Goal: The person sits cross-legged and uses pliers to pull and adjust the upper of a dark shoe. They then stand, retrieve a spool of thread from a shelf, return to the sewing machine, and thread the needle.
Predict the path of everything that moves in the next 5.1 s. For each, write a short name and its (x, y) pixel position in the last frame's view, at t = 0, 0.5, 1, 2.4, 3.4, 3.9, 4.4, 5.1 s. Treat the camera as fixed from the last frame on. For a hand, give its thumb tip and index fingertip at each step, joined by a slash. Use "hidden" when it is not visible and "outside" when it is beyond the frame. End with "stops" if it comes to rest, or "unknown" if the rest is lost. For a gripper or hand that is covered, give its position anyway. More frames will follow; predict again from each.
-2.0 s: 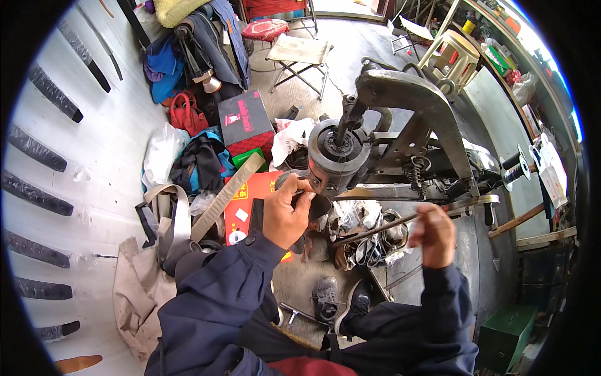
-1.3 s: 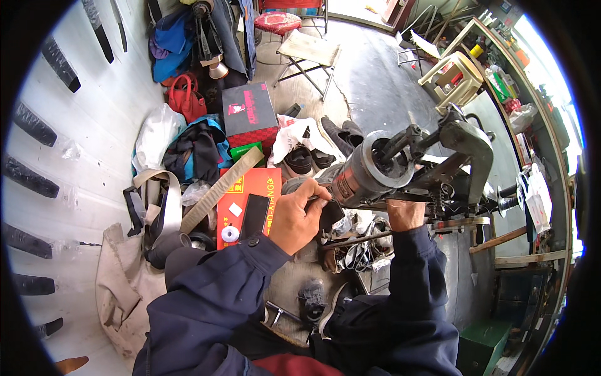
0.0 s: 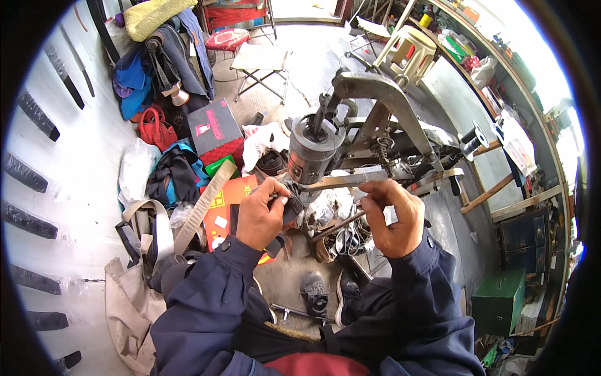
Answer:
large metal scissors: hidden hidden hidden (350, 237) (341, 236) (330, 227) (323, 228) (323, 229)
black webbing strap: (292, 211) (288, 213) (291, 214) (286, 226) (278, 239) (284, 230) (279, 235) (281, 235)
right hand: (366, 200)/(366, 188) (366, 200)/(367, 195) (360, 207)/(363, 206) (345, 244)/(355, 240) (332, 250)/(347, 242) (325, 246)/(341, 233) (321, 251)/(338, 236) (322, 253)/(335, 232)

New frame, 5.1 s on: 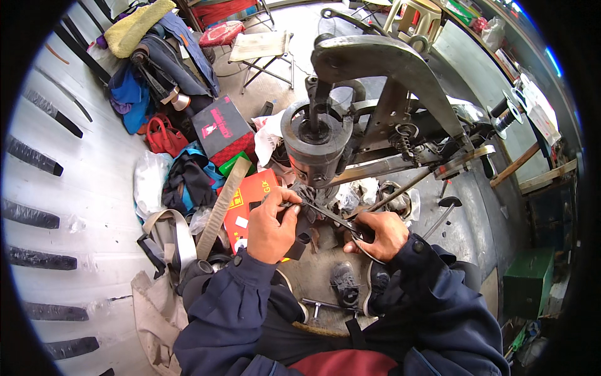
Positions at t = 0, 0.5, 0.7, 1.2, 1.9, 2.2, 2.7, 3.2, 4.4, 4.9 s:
dark gray lace-up sneaker: (310, 202) (307, 204) (306, 204) (309, 206) (333, 254) (356, 284) (362, 297) (343, 288) (357, 299) (356, 301)
large metal scissors: (346, 224) (343, 222) (342, 222) (356, 224) (373, 238) (377, 238) (374, 244) (402, 289) (358, 310) (358, 307)
black webbing strap: (300, 237) (301, 236) (300, 237) (305, 241) (353, 263) (355, 271) (356, 279) (317, 273) (341, 281) (341, 285)
left hand: (295, 207)/(295, 200) (295, 208)/(290, 202) (295, 207)/(291, 202) (297, 214)/(292, 208) (339, 269)/(332, 264) (341, 279)/(336, 263) (348, 292)/(350, 281) (313, 288)/(315, 281) (339, 297)/(338, 296) (341, 295)/(341, 293)
right hand: (347, 250)/(359, 226) (340, 248)/(363, 229) (341, 247)/(363, 228) (350, 243)/(362, 228) (358, 261)/(363, 245) (362, 270)/(362, 250) (365, 274)/(363, 256) (392, 303)/(388, 296) (348, 327)/(351, 313) (351, 323)/(349, 310)

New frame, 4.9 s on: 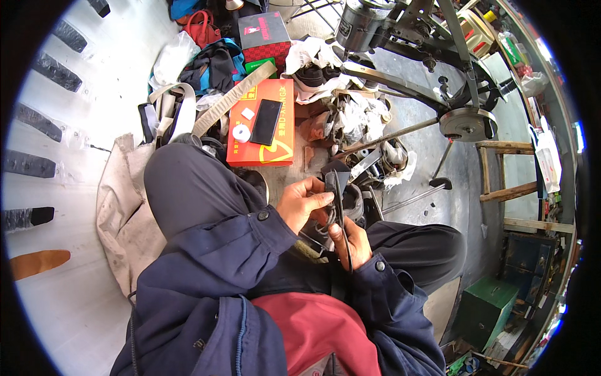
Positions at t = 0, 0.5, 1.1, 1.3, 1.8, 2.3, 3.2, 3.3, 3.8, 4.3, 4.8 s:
dark gray lace-up sneaker: (342, 205) (344, 207) (345, 205) (345, 206) (345, 206) (321, 207) (318, 203) (317, 203) (320, 202) (331, 211) (322, 204)
large metal scissors: (340, 216) (342, 220) (342, 218) (342, 218) (343, 217) (359, 218) (356, 226) (356, 226) (366, 217) (348, 221) (355, 222)
black webbing strap: (335, 173) (339, 172) (334, 173) (331, 174) (328, 173) (316, 157) stops
left hand: (329, 190)/(329, 192) (328, 190)/(332, 191) (330, 193)/(333, 194) (330, 195)/(332, 195) (332, 196)/(332, 198) (329, 192)/(331, 191) (337, 204)/(338, 193) (336, 205)/(340, 192) (327, 188)/(331, 179) (331, 192)/(333, 191) (332, 194)/(335, 187)
right hand: (331, 226)/(328, 223) (332, 228)/(329, 226) (329, 229)/(332, 228) (329, 228)/(333, 228) (331, 227)/(335, 227) (353, 227)/(341, 222) (351, 245)/(347, 241) (351, 245)/(347, 241) (357, 232)/(348, 228) (342, 235)/(333, 235) (342, 231)/(343, 232)

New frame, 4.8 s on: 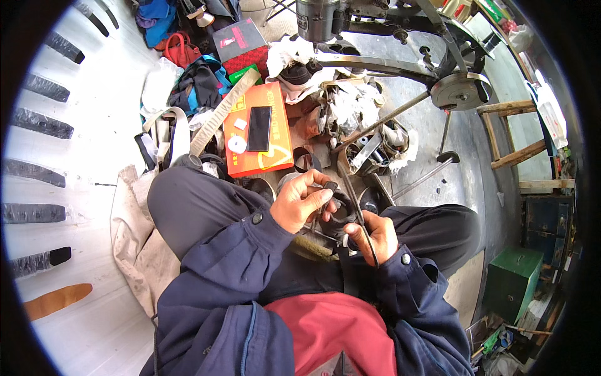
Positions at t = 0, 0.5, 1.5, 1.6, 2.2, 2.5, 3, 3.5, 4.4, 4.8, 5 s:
dark gray lace-up sneaker: (321, 202) (324, 190) (329, 190) (328, 188) (318, 172) (310, 158) (315, 160) (322, 168) (324, 160) (327, 162) (318, 160)
large metal scissors: (359, 214) (373, 190) (359, 189) (360, 189) (364, 201) (346, 219) (340, 219) (341, 220) (348, 223) (350, 226) (350, 229)
left hand: (329, 190)/(332, 183) (333, 211)/(338, 186) (320, 196)/(331, 203) (320, 195)/(330, 202) (322, 192)/(325, 184) (312, 181)/(315, 176) (308, 182)/(311, 173) (308, 185)/(313, 179) (317, 192)/(318, 178) (318, 195)/(319, 181) (319, 198)/(314, 185)
right hand: (345, 226)/(349, 226) (344, 208)/(355, 197) (335, 211)/(343, 204) (336, 211)/(344, 204) (342, 212)/(347, 211) (334, 233)/(340, 231) (325, 242)/(351, 230) (324, 240)/(356, 233) (336, 249)/(364, 229) (337, 255)/(365, 237) (339, 257)/(367, 244)

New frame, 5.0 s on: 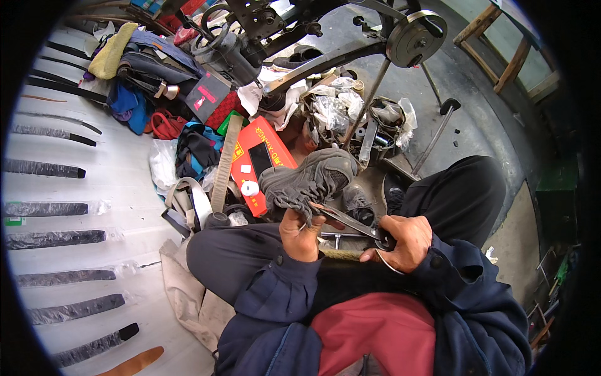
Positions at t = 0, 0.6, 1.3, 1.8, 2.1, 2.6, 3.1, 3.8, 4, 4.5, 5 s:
dark gray lace-up sneaker: (309, 181) (320, 182) (324, 182) (329, 186) (330, 186) (327, 183) (326, 186) (324, 183) (320, 184) (315, 177) (319, 182)
large metal scissors: (366, 230) (366, 231) (365, 231) (368, 230) (368, 232) (364, 237) (364, 235) (413, 182) (396, 172) (377, 149) hidden
left hand: (323, 216)/(315, 205) (324, 218)/(317, 205) (326, 217)/(320, 201) (327, 217)/(325, 196) (328, 216)/(325, 198) (326, 215)/(322, 194) (329, 213)/(329, 193) (303, 206)/(313, 196) (299, 203)/(310, 195) (312, 198)/(314, 196) (327, 201)/(326, 195)
right hand: (364, 260)/(389, 238) (361, 260)/(390, 239) (359, 256)/(387, 237) (362, 256)/(388, 236) (360, 255)/(386, 237) (356, 260)/(382, 244) (355, 259)/(381, 244) (392, 195)/(391, 187) (380, 188)/(383, 194) (372, 166)/(381, 163) (360, 144)/(365, 144)

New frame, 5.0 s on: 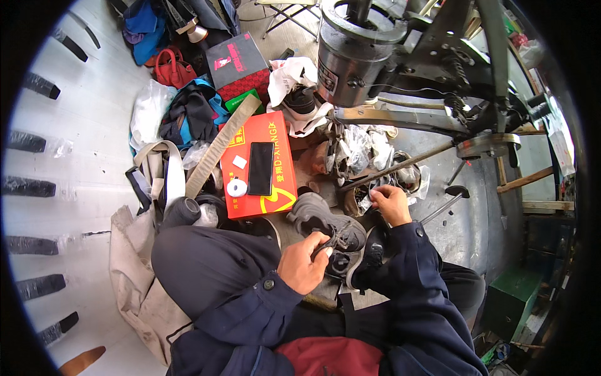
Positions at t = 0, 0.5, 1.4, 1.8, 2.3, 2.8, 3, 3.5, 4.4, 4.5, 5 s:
dark gray lace-up sneaker: (326, 226) (334, 285) (348, 270) (347, 266) (353, 267) (341, 267) (344, 271) (341, 261) stops
left hand: (327, 251)/(327, 242) (332, 265)/(326, 263) (348, 262)/(341, 235) (351, 263)/(333, 228) (352, 271)/(340, 231) (334, 250)/(339, 237) (335, 251)/(343, 239) (337, 251)/(328, 225) (336, 250)/(330, 227) (331, 246)/(328, 226) (331, 245)/(326, 223)
right hand: (371, 193)/(374, 194) (350, 280)/(350, 269) (401, 273)/(393, 267) (369, 270)/(375, 263) (361, 270)/(369, 276) (362, 268)/(365, 271) (367, 274)/(367, 277) (368, 270)/(375, 259) (368, 275)/(369, 275) stops

